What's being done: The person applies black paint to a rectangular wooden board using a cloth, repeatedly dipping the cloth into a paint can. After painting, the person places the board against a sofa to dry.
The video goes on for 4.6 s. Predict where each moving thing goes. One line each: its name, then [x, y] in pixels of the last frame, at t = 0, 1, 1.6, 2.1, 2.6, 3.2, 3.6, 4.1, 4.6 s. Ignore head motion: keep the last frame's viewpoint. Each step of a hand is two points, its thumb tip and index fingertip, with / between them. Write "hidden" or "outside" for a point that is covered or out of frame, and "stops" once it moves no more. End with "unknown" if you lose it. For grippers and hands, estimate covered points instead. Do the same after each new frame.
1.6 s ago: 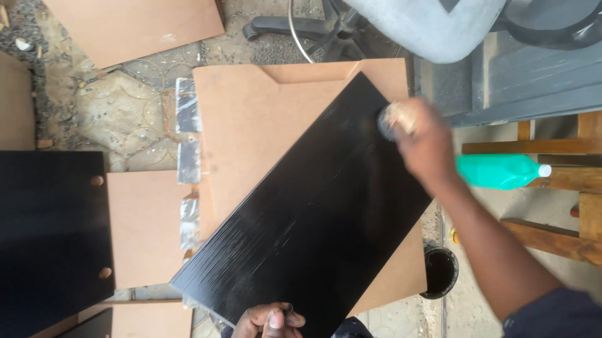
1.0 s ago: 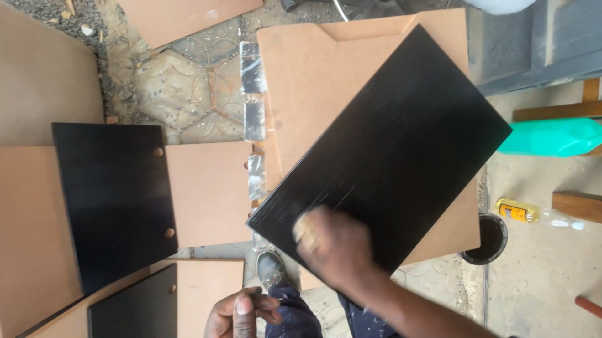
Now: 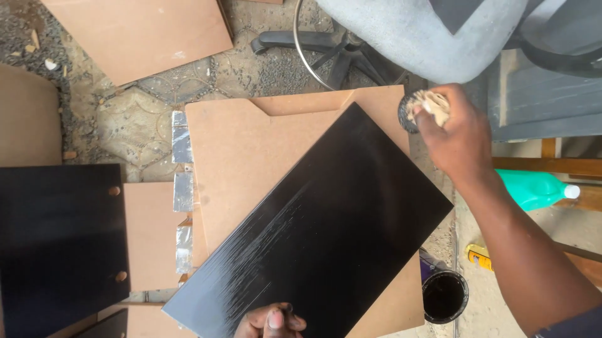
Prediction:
paint-soaked cloth wad: [423, 109] outside outside outside [428, 281] [433, 288] [427, 296] [430, 301] [430, 301]
right hand: [415, 112]/[428, 98] outside outside outside/[468, 329] [423, 279]/[428, 273] [433, 285]/[431, 293] [430, 293]/[429, 292] [429, 289]/[433, 292] [427, 291]/[435, 297]

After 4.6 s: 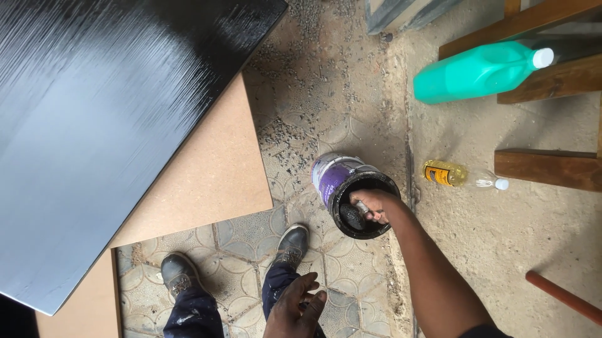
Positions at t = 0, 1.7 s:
paint-soaked cloth wad: [355, 213] [72, 179]
left hand: [323, 295]/[316, 276] outside
right hand: [352, 202]/[359, 208] [53, 188]/[81, 164]

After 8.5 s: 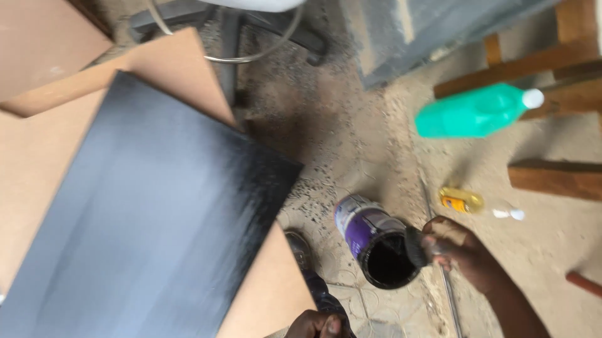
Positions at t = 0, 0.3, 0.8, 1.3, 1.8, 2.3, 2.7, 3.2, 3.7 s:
paint-soaked cloth wad: [423, 246] [415, 272] [386, 245] [385, 245] [385, 255] [380, 260] [388, 259] [387, 242] [384, 255]
right hand: [428, 241]/[425, 239] [410, 270]/[411, 262] [384, 242]/[385, 241] [381, 240]/[381, 243] [389, 253]/[386, 248] [386, 256]/[387, 257] [393, 250]/[388, 256] [384, 240]/[386, 238] [391, 250]/[387, 251]

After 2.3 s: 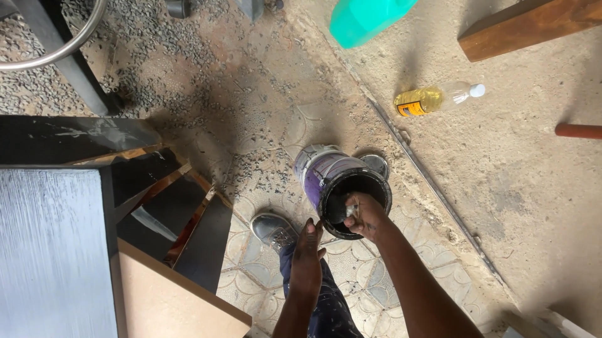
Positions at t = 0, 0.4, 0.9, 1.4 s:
paint-soaked cloth wad: [344, 210] [348, 208] [345, 187] [347, 203]
right hand: [350, 204]/[351, 204] [349, 196]/[348, 204] [340, 187]/[344, 184] [353, 194]/[350, 197]

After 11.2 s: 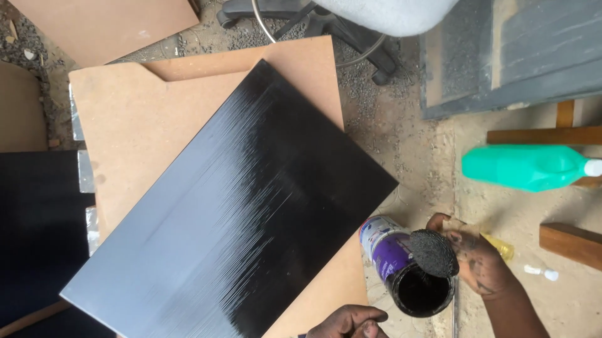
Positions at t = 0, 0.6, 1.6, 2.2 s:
paint-soaked cloth wad: [436, 251] outside [409, 264] [414, 280]
left hand: [376, 327]/[384, 317] outside outside outside
right hand: [451, 235]/[431, 237] outside/[433, 336] [406, 266]/[412, 261] [423, 279]/[427, 281]

